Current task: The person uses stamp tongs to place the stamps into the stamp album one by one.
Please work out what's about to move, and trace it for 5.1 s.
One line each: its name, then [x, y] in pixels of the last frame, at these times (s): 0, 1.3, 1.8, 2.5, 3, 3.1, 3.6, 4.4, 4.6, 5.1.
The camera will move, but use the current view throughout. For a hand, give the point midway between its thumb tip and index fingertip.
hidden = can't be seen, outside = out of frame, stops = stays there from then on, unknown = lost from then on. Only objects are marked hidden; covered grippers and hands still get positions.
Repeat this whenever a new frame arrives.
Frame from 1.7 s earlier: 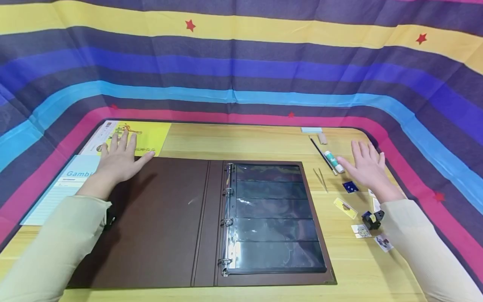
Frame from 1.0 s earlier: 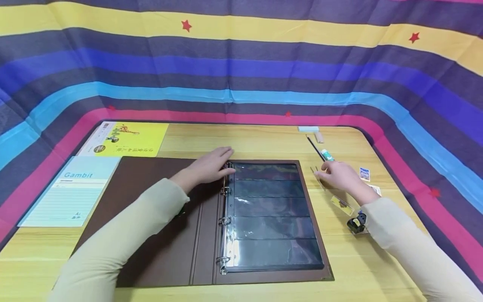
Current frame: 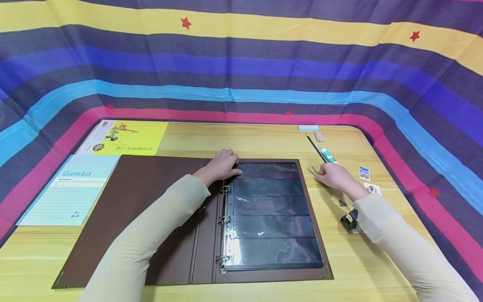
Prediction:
metal stamp tongs: [314, 173] [360, 185] [353, 181] [345, 177] [346, 168] [339, 163] [280, 151] [255, 158] [257, 160] [257, 162]
blue stamp with white spots: hidden [347, 184] [341, 184] [338, 185] [336, 176] [329, 170] [270, 157] [247, 164] [248, 168] [247, 171]
right hand: [321, 177] [370, 190] [359, 184] [351, 178] [354, 168] [346, 163] [286, 151] [259, 158] [259, 160] [259, 162]

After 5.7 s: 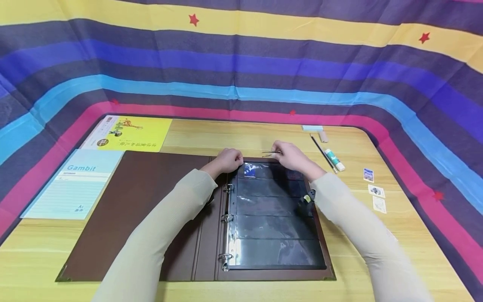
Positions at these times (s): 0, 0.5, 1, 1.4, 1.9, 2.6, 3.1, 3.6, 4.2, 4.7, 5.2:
metal stamp tongs: [270, 154] [331, 156] [374, 170] [371, 176] [373, 172] [371, 173] [360, 150] [294, 143] [272, 151] [272, 161] [273, 163]
blue and white stamp: [368, 175] [368, 175] [368, 175] [366, 175] [363, 175] [362, 175] [347, 155] [284, 150] [264, 160] [265, 170] [266, 171]
right hand: [272, 154] [336, 158] [379, 173] [376, 180] [378, 175] [380, 177] [369, 153] [299, 144] [276, 152] [276, 161] [278, 161]

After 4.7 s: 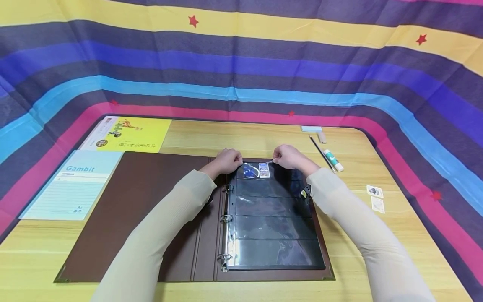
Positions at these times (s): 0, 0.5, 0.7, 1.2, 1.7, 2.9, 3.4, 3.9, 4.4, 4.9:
metal stamp tongs: [272, 161] [272, 163] [273, 163] [273, 162] [310, 157] [347, 196] [356, 200] [345, 201] [339, 190] [340, 188]
yellow stamp: [344, 205] [344, 205] [344, 205] [344, 205] [344, 205] [341, 199] [342, 198] [334, 202] stops
right hand: [275, 161] [277, 161] [277, 162] [277, 161] [313, 159] [349, 200] [363, 204] [350, 203] [342, 191] [345, 189]

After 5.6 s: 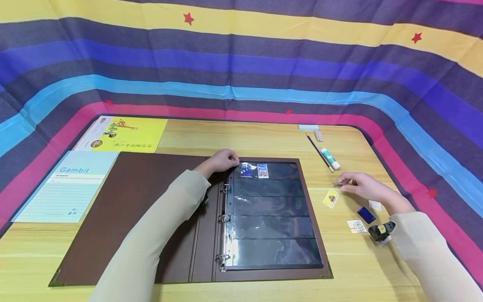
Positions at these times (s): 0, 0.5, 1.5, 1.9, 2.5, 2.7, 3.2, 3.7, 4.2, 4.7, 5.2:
metal stamp tongs: [339, 186] [339, 187] [318, 154] [293, 149] [295, 161] stops
yellow stamp: [331, 198] [332, 199] [303, 162] [280, 155] [283, 168] [284, 169] stops
right hand: [341, 188] [341, 189] [321, 156] [297, 149] [298, 160] [300, 161] [301, 159] [298, 160] [299, 162] [301, 157] [300, 156]

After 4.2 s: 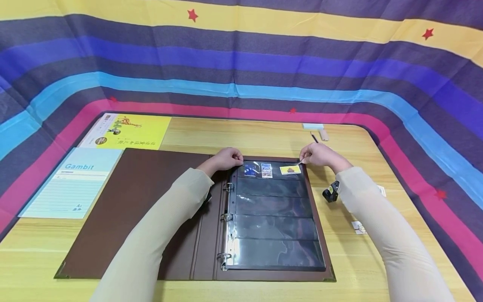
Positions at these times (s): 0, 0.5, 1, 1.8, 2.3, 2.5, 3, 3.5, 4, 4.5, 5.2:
metal stamp tongs: [301, 161] [302, 159] [301, 159] [305, 154] [314, 161] [324, 169] [350, 186] [374, 210] [360, 204] [367, 212] [348, 194]
dark blue stamp: [371, 216] [371, 216] [371, 216] [371, 216] [371, 216] [371, 216] [371, 216] [371, 216] [357, 209] [353, 209] [339, 200]
left hand: [240, 163] [241, 163] [241, 163] [241, 162] [243, 174] [241, 178] stops
right hand: [303, 161] [305, 156] [304, 156] [308, 152] [319, 160] [328, 168] [355, 186] [380, 212] [365, 206] [372, 214] [353, 197]

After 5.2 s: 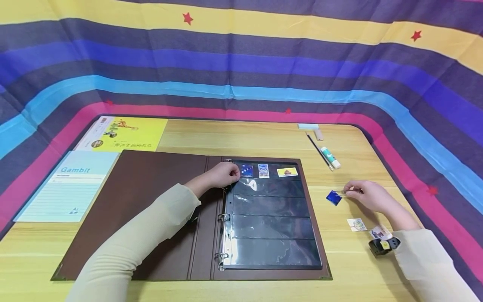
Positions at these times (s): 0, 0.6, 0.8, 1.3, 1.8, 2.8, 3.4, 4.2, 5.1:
metal stamp tongs: [343, 192] [346, 199] [345, 199] [343, 189] [291, 166] [260, 177] [257, 176] [342, 167] [363, 183]
dark blue stamp: [334, 197] [332, 199] [332, 200] [332, 195] [279, 173] [248, 184] stops
white stamp with dark picture: [371, 186] [371, 186] [371, 186] [371, 186] [371, 186] [371, 186] [371, 186] hidden [360, 182]
right hand: [348, 194] [354, 203] [353, 202] [351, 193] [296, 168] [263, 176] [260, 178] [346, 169] [368, 186]

